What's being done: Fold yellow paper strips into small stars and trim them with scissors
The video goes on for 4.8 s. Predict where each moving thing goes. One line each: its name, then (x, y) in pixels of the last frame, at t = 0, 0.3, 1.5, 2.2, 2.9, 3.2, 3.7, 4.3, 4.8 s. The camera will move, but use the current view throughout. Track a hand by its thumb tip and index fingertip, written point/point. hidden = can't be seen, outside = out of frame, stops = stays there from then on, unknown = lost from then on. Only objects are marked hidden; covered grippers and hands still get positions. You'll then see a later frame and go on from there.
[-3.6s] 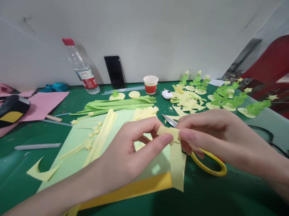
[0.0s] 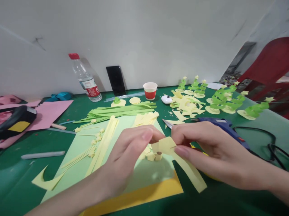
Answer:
pale yellow paper strip: (169, 146) (172, 151) (174, 147) (170, 145) (172, 137) (170, 137) (165, 150) (165, 155) (167, 157)
left hand: (154, 128)/(164, 157) (171, 145)/(170, 142) (172, 155)/(174, 150) (172, 153)/(177, 147) (173, 146)/(177, 144) (169, 137)/(174, 142) (171, 140)/(166, 147) (173, 146)/(165, 154) (174, 149)/(168, 157)
right hand: (171, 148)/(188, 165) (172, 146)/(187, 161) (180, 142)/(195, 162) (172, 141)/(193, 160) (173, 142)/(189, 163) (172, 140)/(181, 164) (171, 143)/(185, 168) (171, 140)/(177, 161) (169, 141)/(177, 161)

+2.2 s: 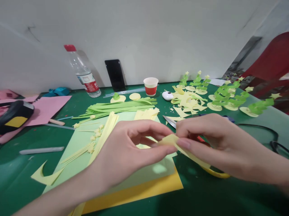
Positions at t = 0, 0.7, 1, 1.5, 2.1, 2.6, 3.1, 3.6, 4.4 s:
pale yellow paper strip: (173, 142) (175, 133) (172, 133) (167, 146) (167, 152) (169, 154) (167, 152) (174, 147) (177, 148)
left hand: (174, 150)/(180, 144) (176, 143)/(182, 140) (172, 133)/(178, 138) (174, 136)/(168, 144) (176, 143)/(167, 151) (177, 146)/(170, 154) (175, 139)/(166, 152) (180, 147)/(171, 159) (172, 143)/(170, 152)
right hand: (174, 137)/(197, 157) (176, 138)/(193, 160) (174, 136)/(184, 161) (173, 140)/(188, 165) (173, 137)/(180, 158) (171, 137)/(180, 158) (169, 139)/(180, 158) (167, 140)/(195, 162) (187, 153)/(204, 164)

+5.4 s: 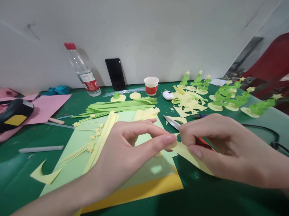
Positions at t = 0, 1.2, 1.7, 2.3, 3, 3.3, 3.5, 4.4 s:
pale yellow paper strip: (180, 148) (178, 156) (181, 155) (183, 155) (177, 150) (176, 149) (177, 148) (173, 141)
left hand: (174, 136)/(174, 154) (176, 145)/(170, 160) (177, 146)/(170, 171) (179, 148)/(172, 169) (163, 136)/(162, 159) (165, 134)/(165, 158) (173, 139)/(167, 156) (174, 141)/(170, 150)
right hand: (187, 152)/(215, 166) (171, 138)/(183, 157) (171, 139)/(194, 157) (169, 139)/(204, 154) (169, 139)/(199, 152) (166, 134)/(193, 149) (169, 132)/(193, 149) (169, 128)/(192, 147)

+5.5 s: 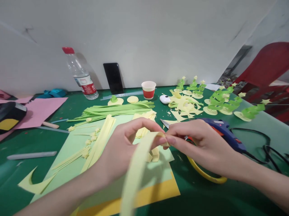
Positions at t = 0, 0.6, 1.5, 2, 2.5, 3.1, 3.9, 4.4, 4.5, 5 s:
pale yellow paper strip: (149, 140) (148, 142) (148, 142) (151, 146) (158, 146) (165, 139) (151, 124) (178, 116) (175, 110) (169, 133)
left hand: (163, 138)/(161, 141) (164, 142)/(162, 138) (164, 138)/(165, 144) (159, 132)/(166, 128) (163, 131)/(166, 145) (165, 138)/(168, 147) (141, 111)/(149, 119) (159, 132)/(168, 140) (172, 154)/(175, 173) (164, 133)/(169, 153)
right hand: (166, 135)/(178, 158) (158, 143)/(181, 165) (158, 145)/(165, 164) (163, 138)/(171, 150) (169, 134)/(178, 151) (167, 140)/(173, 152) (168, 133)/(189, 161) (187, 114)/(205, 147) (190, 113)/(209, 145) (167, 140)/(178, 173)

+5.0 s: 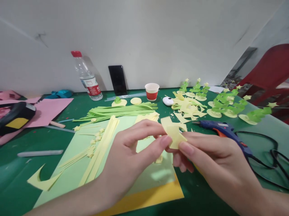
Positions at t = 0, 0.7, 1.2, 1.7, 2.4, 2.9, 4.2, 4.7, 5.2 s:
pale yellow paper strip: (174, 134) (172, 135) (189, 143) (179, 139) (180, 136) (185, 137) (182, 144) (171, 134) (160, 132)
left hand: (169, 135)/(175, 154) (169, 141)/(178, 158) (177, 151)/(197, 165) (172, 142)/(177, 150) (166, 141)/(163, 164) (165, 144)/(160, 167) (166, 138)/(152, 165) (163, 137)/(168, 155) (167, 137)/(169, 142)
right hand: (173, 141)/(184, 173) (168, 151)/(179, 178) (172, 156)/(200, 184) (175, 148)/(189, 169) (173, 144)/(173, 165) (173, 150)/(176, 166) (180, 150)/(170, 157) (173, 147)/(183, 160) (173, 140)/(175, 151)

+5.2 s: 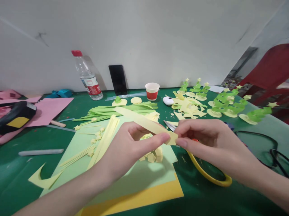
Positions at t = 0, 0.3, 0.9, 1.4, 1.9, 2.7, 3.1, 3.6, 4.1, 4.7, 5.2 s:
pale yellow paper strip: (160, 131) (156, 128) (161, 134) (159, 136) (169, 130) (180, 128) (180, 133) (171, 134) (178, 132) (176, 130) (177, 139)
left hand: (167, 136)/(169, 141) (168, 132)/(172, 138) (173, 141)/(174, 150) (169, 143)/(173, 148) (168, 136)/(173, 146) (170, 134)/(175, 146) (170, 133)/(175, 152) (169, 129)/(165, 141) (176, 141)/(177, 145) (172, 136)/(179, 146) (177, 141)/(187, 149)
right hand: (173, 139)/(176, 150) (177, 137)/(177, 139) (177, 143)/(178, 151) (169, 146)/(176, 157) (166, 135)/(168, 156) (174, 149)/(188, 171) (183, 141)/(198, 170) (178, 141)/(183, 165) (175, 136)/(193, 160) (175, 139)/(173, 135) unknown

